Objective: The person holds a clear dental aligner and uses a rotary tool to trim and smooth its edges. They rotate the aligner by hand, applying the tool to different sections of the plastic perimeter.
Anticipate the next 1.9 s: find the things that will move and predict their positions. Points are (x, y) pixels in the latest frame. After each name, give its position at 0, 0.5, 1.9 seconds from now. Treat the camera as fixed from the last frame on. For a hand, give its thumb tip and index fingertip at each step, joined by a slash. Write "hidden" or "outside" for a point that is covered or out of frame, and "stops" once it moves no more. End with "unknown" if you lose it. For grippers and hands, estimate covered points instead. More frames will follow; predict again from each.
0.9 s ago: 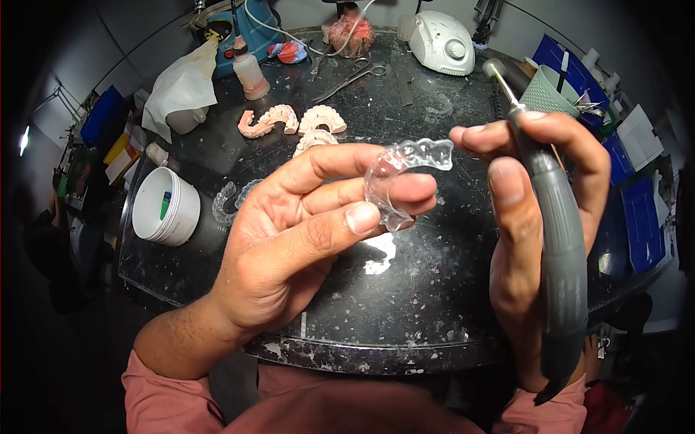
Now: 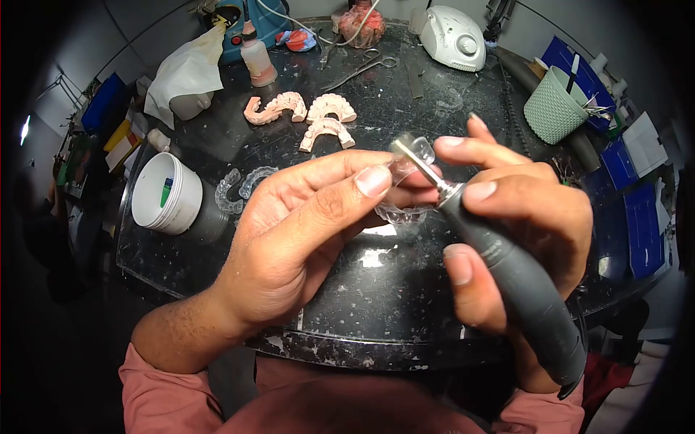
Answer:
clear dental aligner: (404, 182) (403, 179) (403, 168)
dark gray rotary tool handpiece: (513, 273) (512, 283) (530, 273)
left hand: (362, 171)/(418, 171) (374, 186)/(426, 172) (377, 188)/(385, 156)
right hand: (446, 259)/(482, 189) (438, 262)/(486, 198) (443, 261)/(499, 185)

